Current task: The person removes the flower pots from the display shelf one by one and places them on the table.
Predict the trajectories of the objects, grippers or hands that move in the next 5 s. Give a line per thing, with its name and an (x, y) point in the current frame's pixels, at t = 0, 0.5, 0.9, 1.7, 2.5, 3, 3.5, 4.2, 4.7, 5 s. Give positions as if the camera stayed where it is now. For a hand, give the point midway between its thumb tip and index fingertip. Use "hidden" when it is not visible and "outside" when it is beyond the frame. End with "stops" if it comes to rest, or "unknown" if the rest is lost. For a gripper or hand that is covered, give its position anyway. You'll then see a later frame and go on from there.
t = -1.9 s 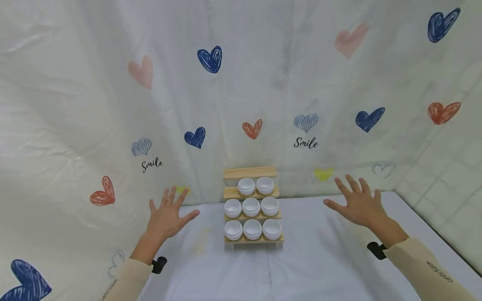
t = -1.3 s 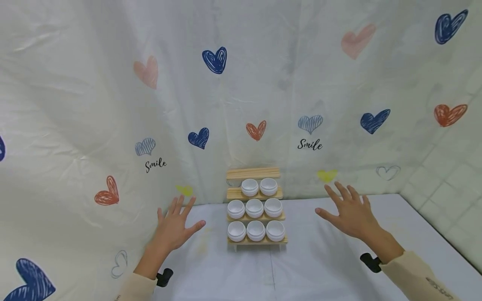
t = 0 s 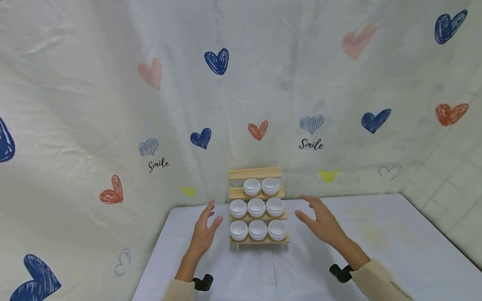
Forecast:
left hand: (224, 209) (227, 207) (229, 210) (234, 213) stops
right hand: (306, 204) (300, 196) (295, 191) (286, 186) (282, 184) stops

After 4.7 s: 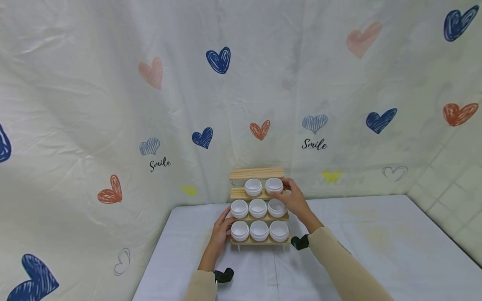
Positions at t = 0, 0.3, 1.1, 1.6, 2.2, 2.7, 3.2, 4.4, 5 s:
small white ceramic flower pot: (274, 186) (275, 186) (281, 186) (288, 188) (299, 195) (306, 199) (305, 201) (304, 207) (302, 208)
right hand: (281, 186) (283, 187) (288, 184) (294, 188) (306, 195) (313, 199) (312, 201) (310, 206) (308, 209)

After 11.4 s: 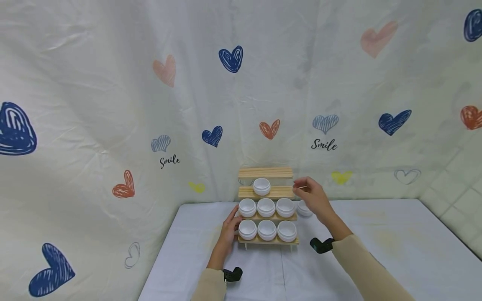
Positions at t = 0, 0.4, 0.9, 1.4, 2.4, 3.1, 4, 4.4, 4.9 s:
right hand: (301, 186) (291, 182) (283, 182) (276, 183) (270, 187) stops

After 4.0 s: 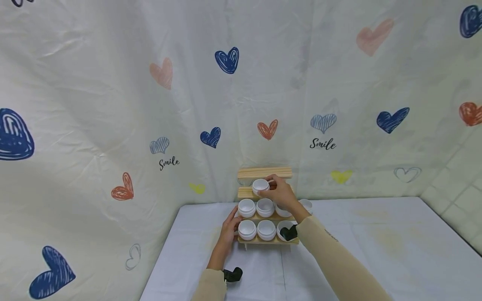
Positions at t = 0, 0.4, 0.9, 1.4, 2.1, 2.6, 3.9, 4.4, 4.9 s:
small white ceramic flower pot: (261, 186) (261, 187) (261, 187) (261, 187) (262, 187) (266, 186) (286, 189) (291, 191) (298, 194)
right hand: (268, 187) (268, 188) (269, 188) (269, 189) (269, 186) (272, 184) (292, 188) (297, 190) (303, 194)

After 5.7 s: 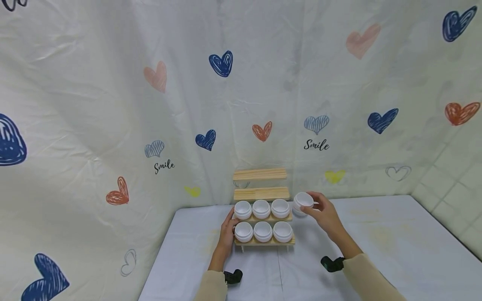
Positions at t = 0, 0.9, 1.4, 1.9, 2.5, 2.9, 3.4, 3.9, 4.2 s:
small white ceramic flower pot: (304, 201) (311, 206) (314, 208) (316, 210) (319, 213) (319, 212) (320, 210) stops
right hand: (310, 200) (317, 206) (320, 208) (322, 210) (326, 213) (326, 212) (327, 211) stops

